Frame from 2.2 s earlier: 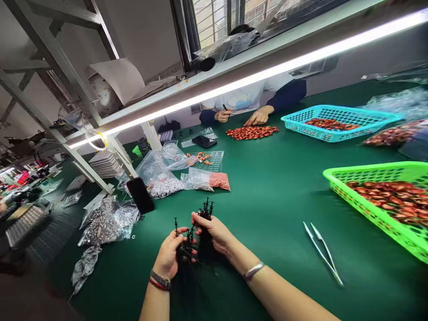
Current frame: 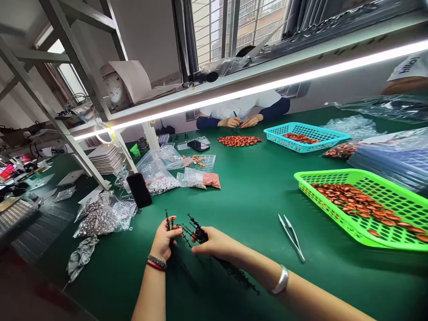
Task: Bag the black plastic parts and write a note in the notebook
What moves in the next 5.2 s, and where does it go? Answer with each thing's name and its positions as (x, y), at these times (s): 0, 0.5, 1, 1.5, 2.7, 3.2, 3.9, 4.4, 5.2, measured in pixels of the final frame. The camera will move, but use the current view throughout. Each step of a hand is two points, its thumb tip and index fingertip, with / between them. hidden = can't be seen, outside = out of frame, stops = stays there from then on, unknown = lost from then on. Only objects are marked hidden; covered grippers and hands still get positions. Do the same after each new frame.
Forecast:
bunch of black plastic sticks: (206, 241) (205, 245) (200, 244) (186, 246) (183, 229) (183, 226) (186, 227) (184, 222) (186, 219)
left hand: (183, 230)/(176, 218) (186, 225)/(181, 221) (177, 218)/(179, 221) (169, 215)/(173, 219) (171, 221)/(173, 221) (171, 219)/(177, 218) (178, 231)/(172, 215) (157, 220)/(160, 206) (194, 238)/(174, 208)
right hand: (193, 251)/(192, 244) (206, 263)/(210, 255) (198, 260)/(199, 256) (183, 262)/(187, 255) (178, 236)/(175, 234) (179, 237)/(178, 229) (180, 242)/(181, 237) (170, 219)/(174, 217) (176, 222)/(177, 208)

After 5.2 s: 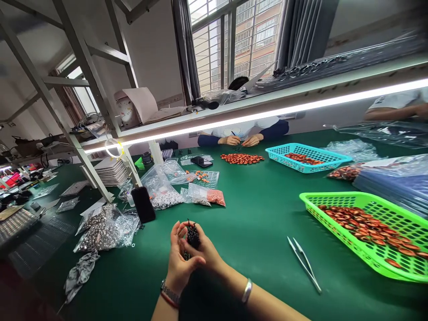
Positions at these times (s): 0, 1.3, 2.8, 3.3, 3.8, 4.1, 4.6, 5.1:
bunch of black plastic sticks: (193, 237) (193, 238) (239, 289) (263, 292) (242, 280) (214, 242) (252, 249) (256, 263)
clear plastic bag: (120, 228) (120, 228) (148, 265) (205, 283) (195, 267) (200, 272) (208, 280) (208, 290)
left hand: (202, 258)/(180, 224) (214, 257)/(208, 243) (117, 228)/(123, 229) (175, 245)/(180, 231) (212, 278)/(197, 257) unknown
right hand: (182, 239)/(184, 224) (184, 241)/(186, 225) (213, 269)/(216, 258) (233, 278)/(229, 257) (210, 263)/(202, 238) (211, 267)/(202, 234) (234, 237)/(233, 224) (231, 252)/(227, 236)

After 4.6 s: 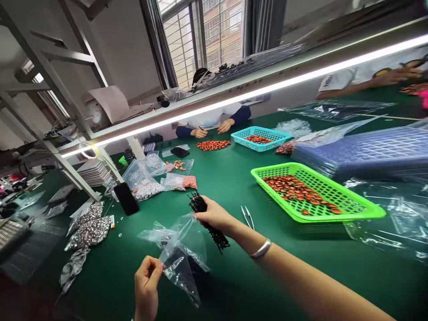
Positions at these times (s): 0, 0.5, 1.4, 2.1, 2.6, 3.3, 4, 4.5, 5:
bunch of black plastic sticks: (209, 221) (208, 231) (198, 209) (235, 200) (186, 251) (190, 245) (188, 246) (186, 251) (185, 248)
clear plastic bag: (178, 251) (176, 259) (179, 259) (174, 258) (171, 258) (171, 258) (171, 257) (170, 258) (168, 264)
left hand: (160, 261)/(161, 272) (172, 256)/(163, 247) (148, 270)/(155, 273) unknown
right hand: (195, 215)/(195, 204) (191, 226)/(189, 215) (187, 201)/(188, 198) (221, 196)/(225, 187) (173, 236)/(173, 224) (218, 262)/(214, 272) (229, 282)/(218, 275) (194, 248)/(189, 241) (207, 294)/(199, 287)

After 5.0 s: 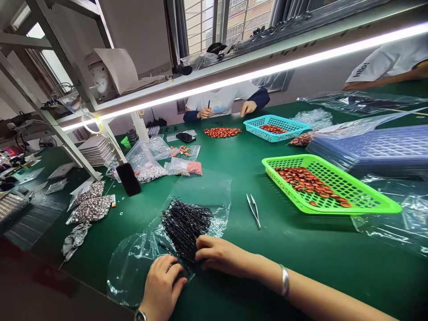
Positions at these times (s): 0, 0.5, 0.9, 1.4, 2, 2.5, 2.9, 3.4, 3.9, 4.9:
clear plastic bag: (171, 241) (171, 239) (174, 235) (174, 235) (177, 239) (177, 242) (170, 255) (188, 222) (194, 204) (196, 204)
left hand: (181, 277)/(183, 270) (182, 270)/(183, 255) (183, 260)/(184, 251) (116, 272)/(102, 262) (112, 277)/(107, 258) (98, 320)/(102, 299) (104, 291)/(104, 270) (157, 233)/(155, 220) (198, 218)/(189, 201) (208, 214)/(203, 200)
right hand: (203, 268)/(196, 262) (207, 257)/(195, 239) (188, 224)/(182, 213) (184, 254)/(176, 245) (154, 254)/(146, 249) (153, 241)/(145, 233) (136, 263)/(127, 247) (177, 183)/(174, 180) (204, 167)/(204, 170) (210, 175)/(208, 170)

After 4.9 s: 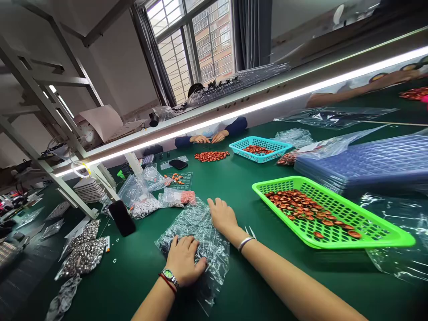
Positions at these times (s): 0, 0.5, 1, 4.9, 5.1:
clear plastic bag: (197, 244) (195, 249) (195, 248) (138, 253) (138, 253)
white notebook: (110, 123) (110, 123) (110, 123) (80, 146) (92, 196)
left hand: (208, 260)/(202, 241) (212, 260)/(202, 238) (207, 268)/(200, 249) (59, 170)/(60, 160) (72, 231)/(71, 219)
right hand: (207, 208)/(204, 202) (194, 224)/(188, 215) (202, 209)/(205, 211) unknown

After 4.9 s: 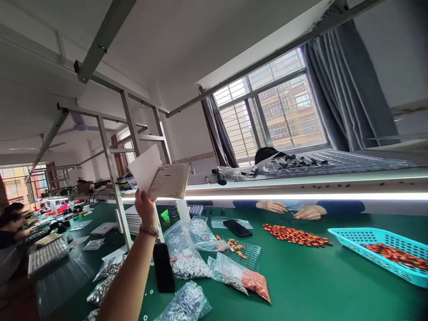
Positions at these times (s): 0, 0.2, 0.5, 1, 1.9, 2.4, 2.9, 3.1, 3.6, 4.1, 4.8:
white notebook: (159, 177) (159, 219) (187, 313) outside outside outside stops
left hand: (144, 190)/(145, 183) (142, 243)/(142, 232) unknown

